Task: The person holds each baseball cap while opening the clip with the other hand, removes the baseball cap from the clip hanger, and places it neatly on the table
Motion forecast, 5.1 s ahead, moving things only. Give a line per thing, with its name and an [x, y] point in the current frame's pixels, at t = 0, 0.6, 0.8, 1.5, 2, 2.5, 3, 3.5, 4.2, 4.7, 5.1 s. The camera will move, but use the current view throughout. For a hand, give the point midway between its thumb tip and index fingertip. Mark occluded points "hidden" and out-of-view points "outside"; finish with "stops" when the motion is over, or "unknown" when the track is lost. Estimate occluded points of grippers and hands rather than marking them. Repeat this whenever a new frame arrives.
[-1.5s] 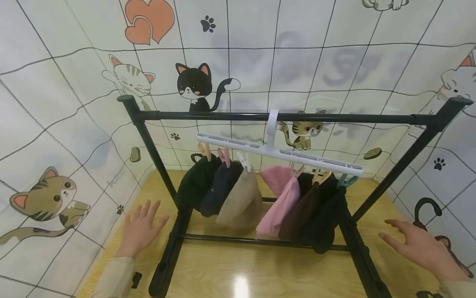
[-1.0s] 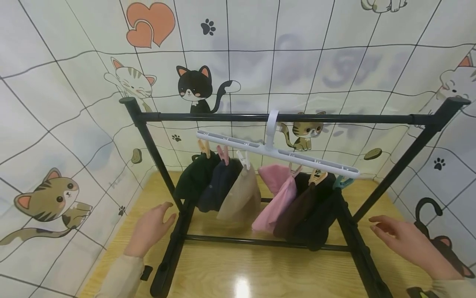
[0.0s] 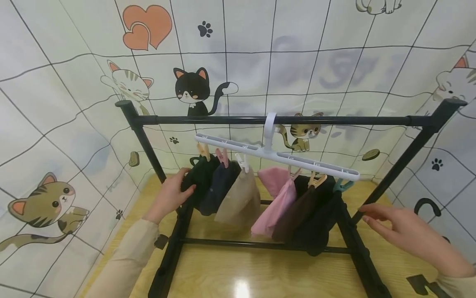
dark green baseball cap: [199, 180] [203, 193] [204, 196] [203, 205] [204, 213] [214, 223] [221, 229] [222, 231] [217, 232] [205, 233] [201, 233]
white clip hanger: [269, 153] [269, 153] [269, 153] [269, 153] [269, 153] [277, 151] [282, 154] stops
left hand: [196, 178] [200, 188] [201, 192] [203, 199] [207, 205] [218, 208] [224, 213] [224, 216] [215, 221] [203, 216] [197, 216]
right hand: [363, 216] [322, 224] [305, 220] [245, 203] [222, 188] [218, 184] [216, 183] [210, 182] [212, 176] stops

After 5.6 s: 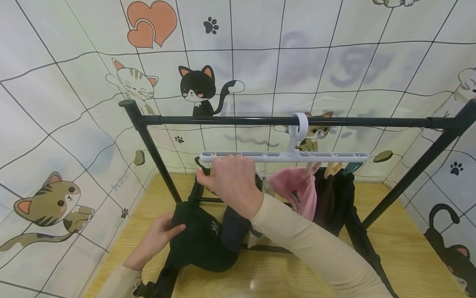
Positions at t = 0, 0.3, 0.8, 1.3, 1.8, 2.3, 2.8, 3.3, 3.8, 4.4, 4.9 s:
dark green baseball cap: [201, 238] [201, 237] [198, 238] [195, 240] [196, 243] [203, 251] stops
navy baseball cap: [234, 228] [234, 228] [234, 228] [234, 228] [234, 228] [234, 228] [234, 228] [234, 228] [235, 210] [233, 221] [232, 226]
left hand: [191, 223] [190, 224] [188, 226] [180, 235] [178, 239] [167, 235] [187, 227] [225, 207] [237, 201] [235, 208] [234, 210]
right hand: [214, 176] [216, 167] [249, 145] [250, 148] [249, 152] [249, 156] stops

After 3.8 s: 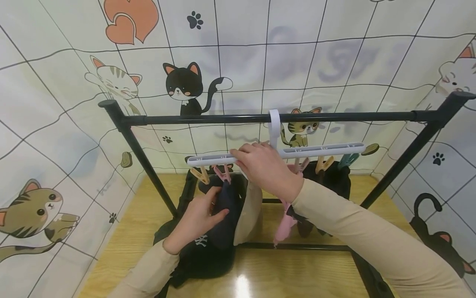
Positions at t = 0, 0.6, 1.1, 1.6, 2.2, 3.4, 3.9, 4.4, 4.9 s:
navy baseball cap: [226, 211] [223, 223] [223, 230] [221, 232] [230, 233] [224, 235] [214, 240] [212, 241] [207, 243]
white clip hanger: [277, 153] [276, 152] [274, 150] [270, 152] stops
left hand: [228, 201] [226, 208] [225, 210] [223, 208] [231, 215] [219, 228] [205, 227] [201, 227] [194, 228]
right hand: [236, 158] [236, 159] [237, 158] [236, 180] [222, 181] [225, 172] [225, 171] [224, 172] [231, 152]

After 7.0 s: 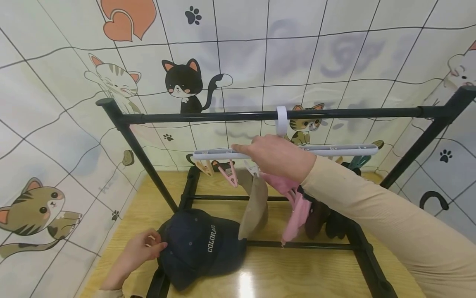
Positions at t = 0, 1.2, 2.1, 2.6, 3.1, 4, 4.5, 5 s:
beige baseball cap: [255, 207] [255, 207] [255, 203] [256, 209] [254, 222] [250, 220] stops
white clip hanger: [283, 151] [283, 151] [283, 151] [281, 152] [274, 152] [270, 152] [264, 152] [268, 151]
left hand: [168, 244] [225, 223] [260, 201] [257, 206] [256, 215] [253, 210] [252, 213] [255, 218]
right hand: [250, 158] [250, 156] [250, 157] [249, 156] [240, 151] [240, 156] [248, 169] [246, 166]

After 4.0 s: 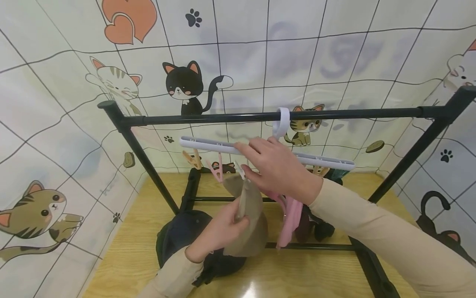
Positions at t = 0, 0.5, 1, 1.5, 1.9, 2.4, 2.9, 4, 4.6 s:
beige baseball cap: [252, 220] [249, 220] [251, 221] [254, 224] [258, 225] [262, 242] [246, 237] [226, 236] [218, 237]
left hand: [254, 211] [254, 214] [257, 219] [259, 220] [261, 221] [263, 230] [245, 228] [223, 223] [213, 222]
right hand: [241, 157] [249, 170] [247, 167] [247, 167] [252, 164] [253, 162] [250, 165] [309, 167] [332, 166]

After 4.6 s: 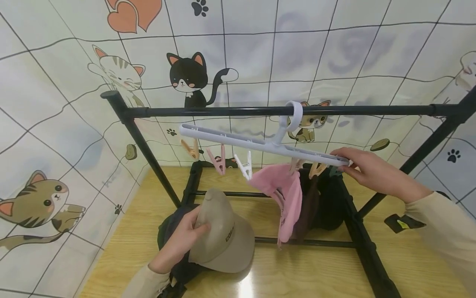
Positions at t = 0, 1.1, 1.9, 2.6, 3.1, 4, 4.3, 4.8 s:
beige baseball cap: [222, 233] [222, 237] [210, 224] stops
pink baseball cap: [286, 195] [286, 195] [286, 195] [286, 195] [286, 195] [282, 191] [281, 187] [280, 182]
white clip hanger: [272, 147] [277, 147] [281, 147] [267, 147] [260, 147] stops
left hand: [215, 217] [208, 221] [192, 230] [202, 213] [236, 209] [285, 194] [289, 197] [284, 194]
right hand: [338, 163] [357, 151] [372, 148] [357, 152] [349, 155] [347, 153] stops

